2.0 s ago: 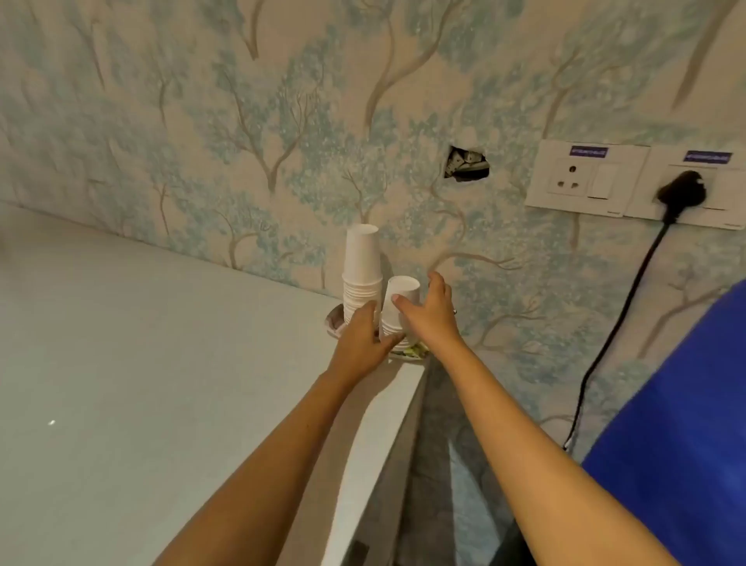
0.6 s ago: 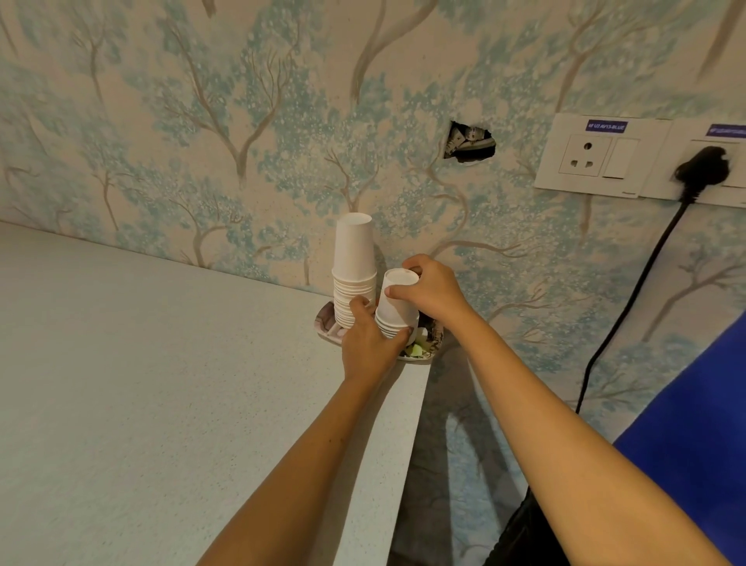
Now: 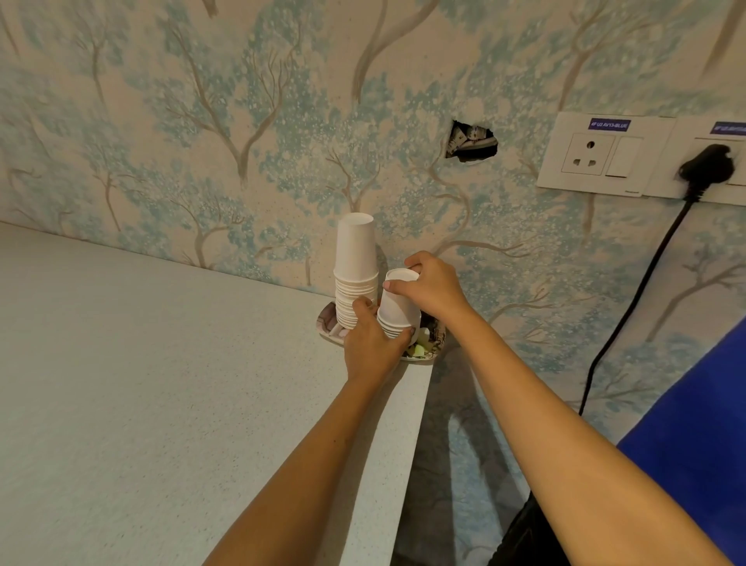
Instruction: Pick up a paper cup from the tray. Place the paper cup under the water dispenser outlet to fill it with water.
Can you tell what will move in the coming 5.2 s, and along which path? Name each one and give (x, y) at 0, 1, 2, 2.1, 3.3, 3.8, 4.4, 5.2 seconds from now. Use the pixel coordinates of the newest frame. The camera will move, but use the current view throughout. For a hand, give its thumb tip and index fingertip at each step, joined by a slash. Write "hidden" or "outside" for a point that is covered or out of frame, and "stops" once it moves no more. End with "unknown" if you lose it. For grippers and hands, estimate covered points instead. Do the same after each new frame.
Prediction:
white paper cup: (400, 296) (398, 294) (399, 296) (399, 296) (446, 256) (556, 440) hidden outside
left hand: (415, 317)/(370, 295) (408, 328)/(372, 300) (412, 320)/(376, 299) (412, 319)/(381, 300) (405, 321)/(385, 301) (542, 425)/(497, 382) outside outside
right hand: (383, 282)/(406, 263) (381, 324)/(410, 279) (380, 296)/(401, 279) (381, 294)/(402, 277) (458, 251)/(450, 253) (542, 407)/(505, 403) unknown

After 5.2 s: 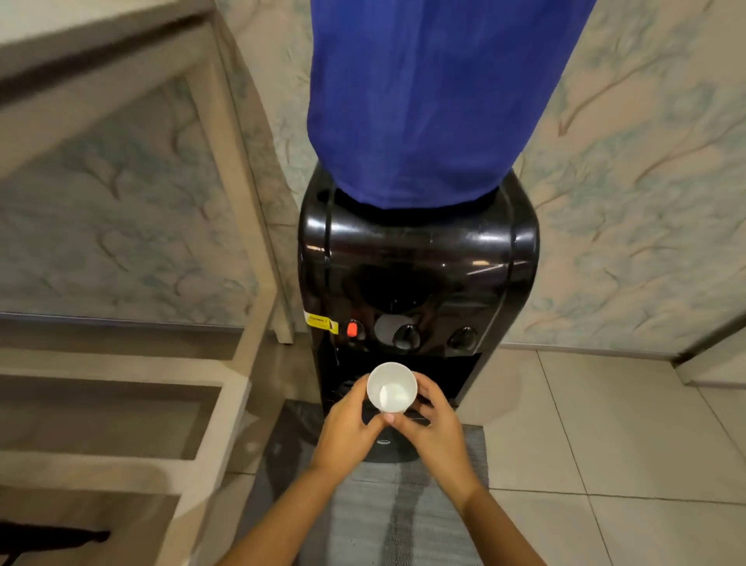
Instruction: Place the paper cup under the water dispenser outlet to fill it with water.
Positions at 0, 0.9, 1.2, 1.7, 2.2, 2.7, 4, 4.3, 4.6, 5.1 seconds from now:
left hand: (396, 411)/(382, 370) (387, 402)/(372, 372) (350, 399)/(350, 368) (395, 325)/(375, 231) (393, 342)/(380, 238) (389, 338)/(382, 236) (390, 337)/(382, 238) (389, 337)/(382, 238) (390, 336)/(384, 237) (370, 396)/(373, 371)
right hand: (384, 419)/(402, 376) (392, 406)/(411, 374) (421, 398)/(435, 373) (413, 352)/(445, 259) (409, 342)/(437, 256) (410, 334)/(436, 254) (410, 335)/(436, 254) (411, 336)/(437, 255) (406, 343)/(436, 254) (404, 390)/(427, 363)

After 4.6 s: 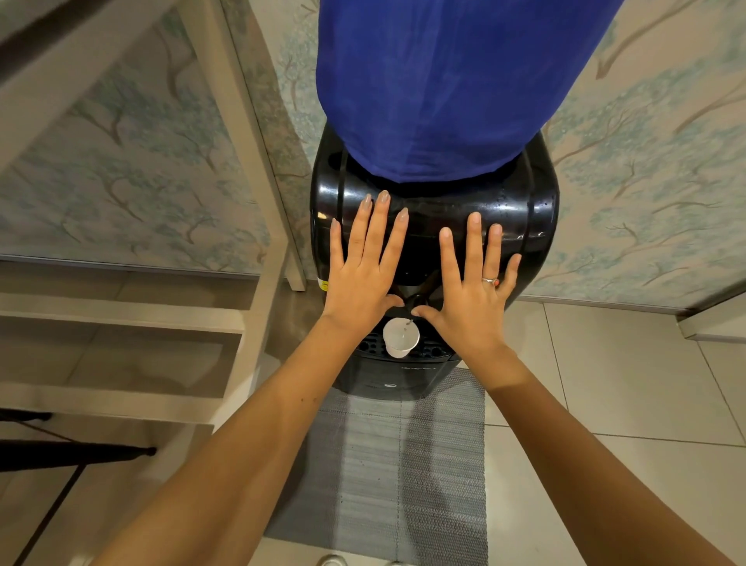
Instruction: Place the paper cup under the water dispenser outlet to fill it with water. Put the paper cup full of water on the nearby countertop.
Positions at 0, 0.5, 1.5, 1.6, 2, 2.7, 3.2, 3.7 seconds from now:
white paper cup: (401, 337) (401, 337) (404, 353) (409, 353) (485, 267) hidden outside outside
left hand: (400, 302)/(398, 208) (381, 356)/(384, 334) (408, 374)/(398, 336) (413, 377)/(401, 333) (486, 302)/(462, 218) unknown
right hand: (416, 309)/(450, 226) (412, 352)/(435, 327) (399, 376)/(411, 339) (400, 378)/(416, 336) (478, 316)/(515, 219) unknown

